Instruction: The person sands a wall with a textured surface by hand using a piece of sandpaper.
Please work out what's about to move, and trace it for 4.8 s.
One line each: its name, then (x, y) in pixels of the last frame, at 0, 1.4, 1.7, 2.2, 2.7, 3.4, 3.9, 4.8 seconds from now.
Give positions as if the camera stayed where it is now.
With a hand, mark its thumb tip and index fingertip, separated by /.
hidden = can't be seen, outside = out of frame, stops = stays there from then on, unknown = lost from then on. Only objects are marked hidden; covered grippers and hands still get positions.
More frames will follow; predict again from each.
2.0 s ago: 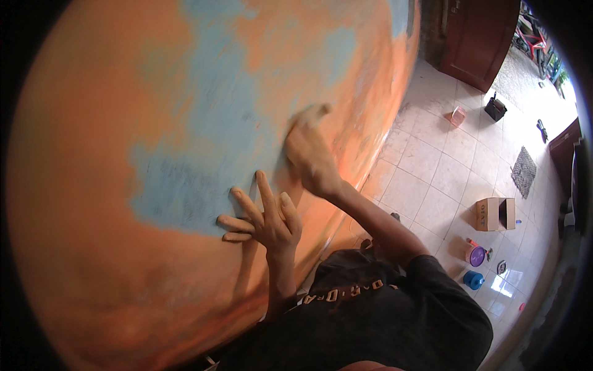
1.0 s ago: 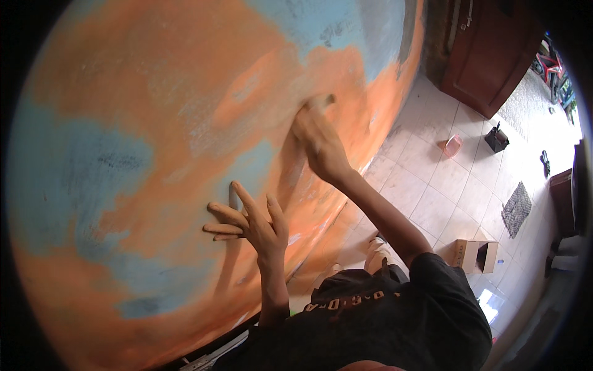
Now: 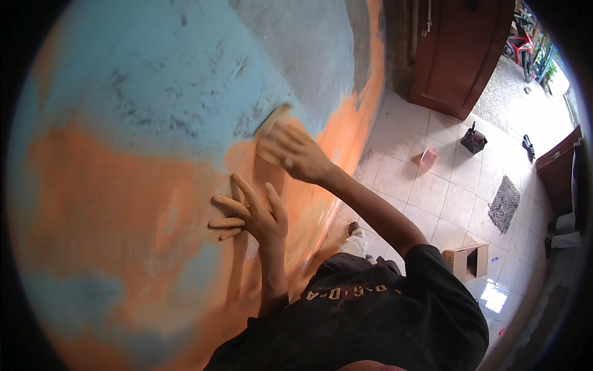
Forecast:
tan sandpaper sheet: (275, 128) outside outside outside hidden (85, 74) (106, 129) (201, 62)
left hand: (267, 188)/(232, 179) (299, 56)/(265, 48) (258, 18)/(236, 1) (147, 51)/(134, 13) (99, 157)/(69, 130) (120, 195)/(86, 187) (153, 215)/(125, 210) (174, 227)/(149, 225)
right hand: (283, 149)/(264, 139) (315, 17)/(301, 8) (293, 1)/outside outside (111, 12)/(76, 20) (144, 85)/(108, 110) (165, 129)/(138, 160) (221, 99)/(195, 95)

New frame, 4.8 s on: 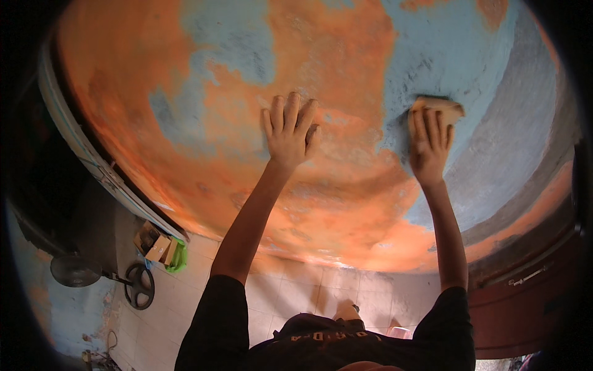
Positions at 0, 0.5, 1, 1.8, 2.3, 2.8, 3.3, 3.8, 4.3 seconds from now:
tan sandpaper sheet: (435, 110) (442, 132) (399, 104) (321, 84) (239, 47) outside (223, 48) (226, 15) (229, 61)
left hand: (318, 124)/(311, 103) (319, 125)/(308, 101) (324, 143)/(302, 122) (315, 151)/(302, 129) (227, 122)/(222, 102) (215, 134)/(206, 113) (211, 146)/(206, 124) (220, 145)/(209, 122) unknown
right hand: (415, 134)/(413, 114) (417, 152)/(419, 132) (400, 143)/(382, 124) (341, 122)/(319, 105) (256, 84)/(226, 67) (251, 30)/(233, 5) (237, 71)/(218, 48) (222, 54)/(213, 30) (219, 80)/(219, 55)

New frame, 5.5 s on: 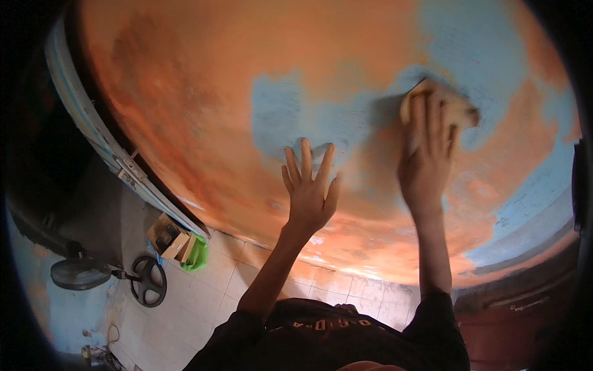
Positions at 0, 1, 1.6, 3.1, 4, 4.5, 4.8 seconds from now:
tan sandpaper sheet: (437, 106) (357, 126) (337, 149) (301, 174) (363, 193) (411, 212) (420, 215)
left hand: (339, 178)/(328, 148) (279, 156)/(278, 128) (285, 163)/(290, 142) (256, 162)/(248, 133) (285, 185)/(276, 149) (297, 192)/(293, 156) (321, 199)/(319, 164)
right hand: (411, 134)/(413, 97) (322, 140)/(341, 115) (309, 158)/(325, 135) (274, 179)/(280, 160) (335, 198)/(346, 179) (368, 202)/(385, 188) (386, 206)/(396, 197)

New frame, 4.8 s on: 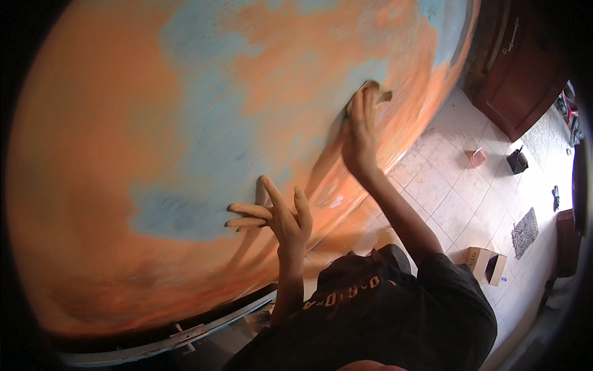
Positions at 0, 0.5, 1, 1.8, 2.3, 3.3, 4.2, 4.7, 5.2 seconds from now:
tan sandpaper sheet: (370, 96) (368, 89) (375, 93) (426, 40) (432, 34) outside outside outside outside
left hand: (295, 193)/(257, 180) (338, 131)/(309, 114) (364, 110)/(342, 92) (426, 78)/(416, 53) (434, 55)/(425, 32) outside outside (357, 3)/outside (356, 31)/(334, 10)
right hand: (339, 127)/(335, 112) (368, 119)/(353, 104) (380, 112)/(368, 99) (417, 62)/(418, 44) (435, 43)/(429, 32) outside outside outside outside

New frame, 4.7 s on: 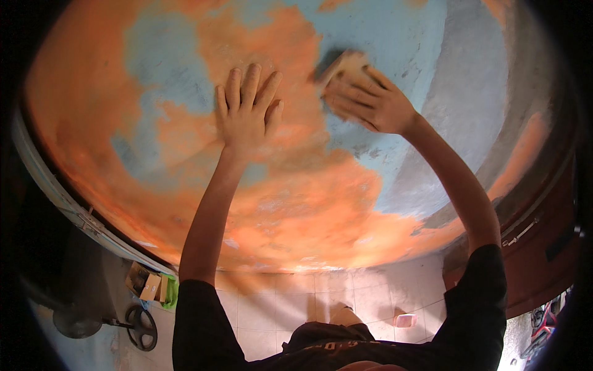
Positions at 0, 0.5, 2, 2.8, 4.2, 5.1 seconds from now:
tan sandpaper sheet: (345, 70) (337, 49) (434, 141) (461, 142) (365, 139) (391, 148)
left hand: (277, 100)/(276, 75) (267, 120)/(260, 98) (263, 137)/(247, 119) (413, 176)/(395, 152) (384, 151)/(387, 140) (413, 157)/(395, 142)
right hand: (358, 96)/(339, 79) (340, 76)/(325, 52) (416, 154)/(423, 133) (446, 154)/(450, 137) (452, 144)/(448, 135) (443, 147)/(441, 132)

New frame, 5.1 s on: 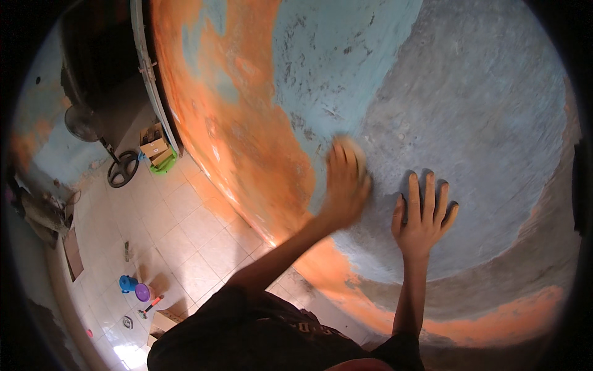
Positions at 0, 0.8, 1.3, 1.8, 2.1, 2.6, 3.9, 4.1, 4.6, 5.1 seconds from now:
tan sandpaper sheet: (347, 151) (288, 107) (260, 106) (273, 133) (268, 111) (279, 125) (286, 146) (247, 96) (235, 85) (223, 77)
left hand: (367, 182)/(353, 149) (315, 155)/(300, 126) (278, 125)/(268, 104) (286, 148)/(272, 125) (284, 124)/(268, 104) (293, 149)/(286, 128) (305, 161)/(285, 137) (277, 117)/(253, 99) (249, 97)/(239, 85) (236, 93)/(229, 74)
right hand: (406, 199)/(414, 177) (361, 176)/(356, 155) (303, 135)/(297, 121) (309, 141)/(307, 130) (309, 140)/(306, 130) (309, 140)/(307, 130) (310, 124)/(313, 104) (306, 131)/(308, 107) (281, 134)/(283, 112) (250, 113)/(261, 93)

